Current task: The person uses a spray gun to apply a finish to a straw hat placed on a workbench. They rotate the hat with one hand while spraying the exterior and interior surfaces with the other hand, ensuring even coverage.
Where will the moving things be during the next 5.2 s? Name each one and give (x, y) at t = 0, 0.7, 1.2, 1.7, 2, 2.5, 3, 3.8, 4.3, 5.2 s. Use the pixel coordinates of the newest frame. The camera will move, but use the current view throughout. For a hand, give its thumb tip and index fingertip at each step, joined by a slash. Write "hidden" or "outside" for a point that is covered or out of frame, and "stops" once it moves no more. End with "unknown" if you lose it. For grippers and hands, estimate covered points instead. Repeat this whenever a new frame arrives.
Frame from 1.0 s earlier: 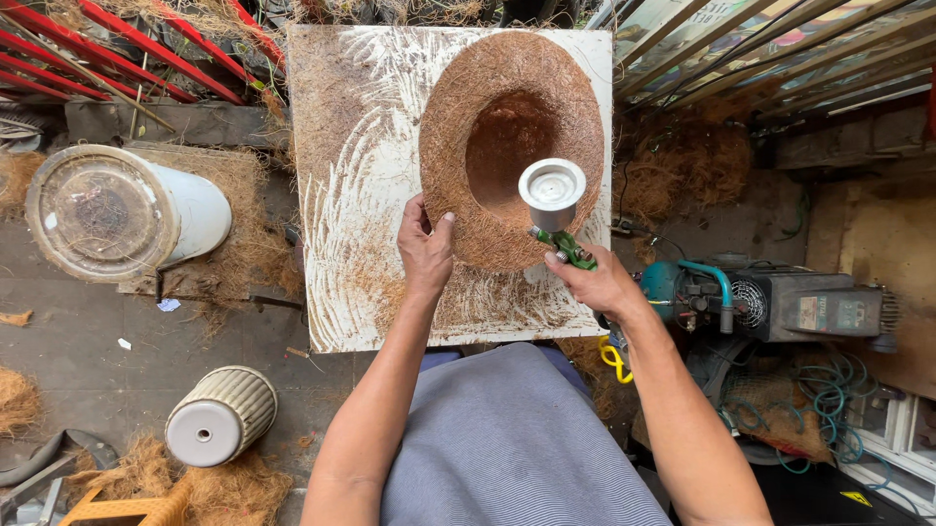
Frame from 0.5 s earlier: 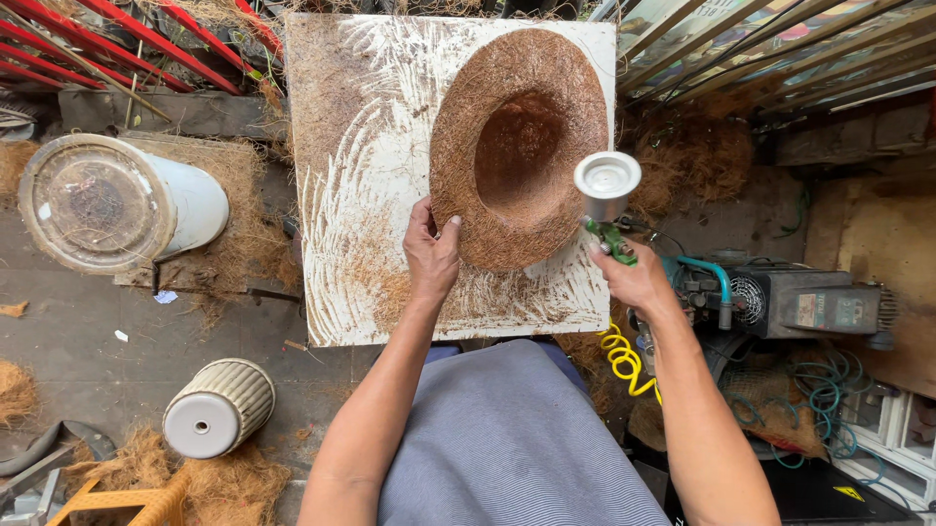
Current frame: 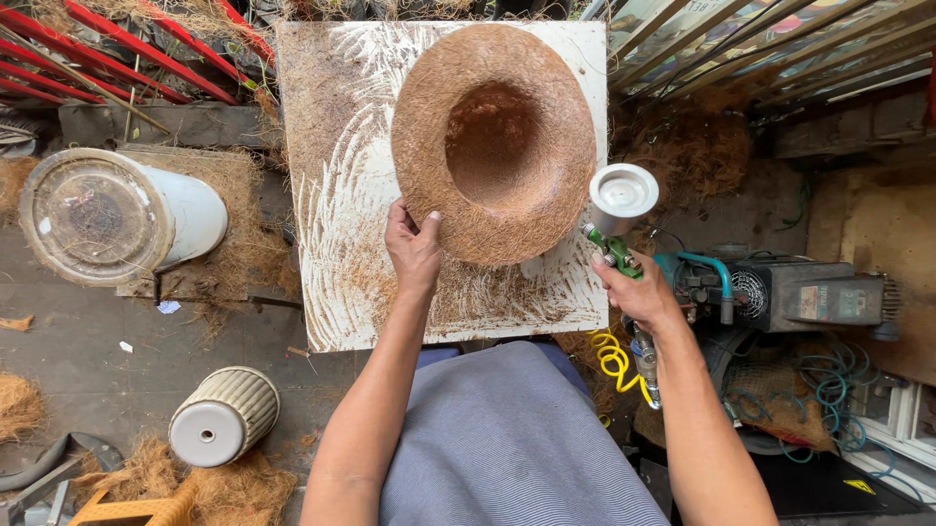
brown straw hat: (493, 143) (478, 146) (475, 148) (475, 149) (475, 149) (476, 149) (476, 149) (504, 153) (570, 89) (521, 143)
green spray gun with metal cup: (616, 241) (635, 227) (649, 226) (609, 268) (627, 270) (582, 289) (632, 269) (662, 268) (693, 269) (617, 223)
left hand: (430, 221)/(417, 201) (416, 224)/(397, 207) (414, 224)/(393, 211) (417, 230)/(397, 223) (418, 232)/(399, 226) (422, 232)/(405, 223) (426, 234)/(410, 231) (432, 139)/(425, 115) (489, 127)/(474, 101) (477, 218)/(468, 198)
right hand: (595, 261)/(608, 283) (608, 246)/(616, 270) (627, 242)/(631, 263) (593, 286)/(605, 305) (602, 280)/(611, 304) (561, 300)/(579, 316) (607, 281)/(616, 298) (631, 277)/(630, 272) (655, 274)/(652, 270) (594, 246)/(598, 260)

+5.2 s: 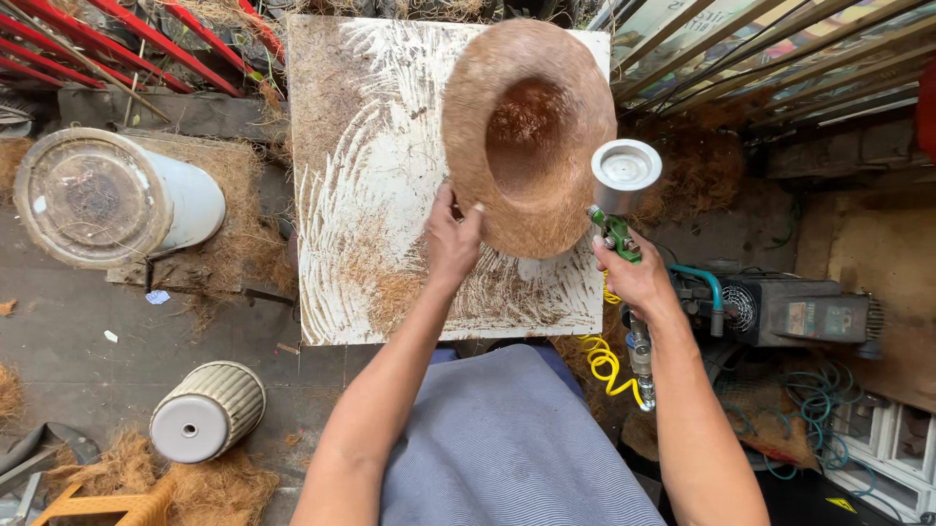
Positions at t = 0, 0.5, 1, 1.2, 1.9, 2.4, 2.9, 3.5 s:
brown straw hat: (528, 139) (552, 149) (550, 149) (547, 148) (538, 145) (513, 142) (501, 144) (502, 144)
green spray gun with metal cup: (619, 222) (606, 218) (614, 210) (600, 220) (635, 227) (647, 220) (655, 237) (649, 263)
left hand: (481, 211)/(474, 191) (499, 227)/(490, 204) (496, 227)/(487, 201) (492, 228)/(484, 201) (485, 221)/(474, 197) (454, 222)/(445, 206) (442, 227)/(428, 219) (439, 223)/(428, 219)
right hand: (595, 244)/(599, 258) (597, 243)/(605, 254) (603, 236)/(607, 248) (589, 248)/(598, 263) (614, 244)/(620, 267) (624, 240)/(626, 261) (634, 251)/(639, 272) (623, 272)/(628, 291)

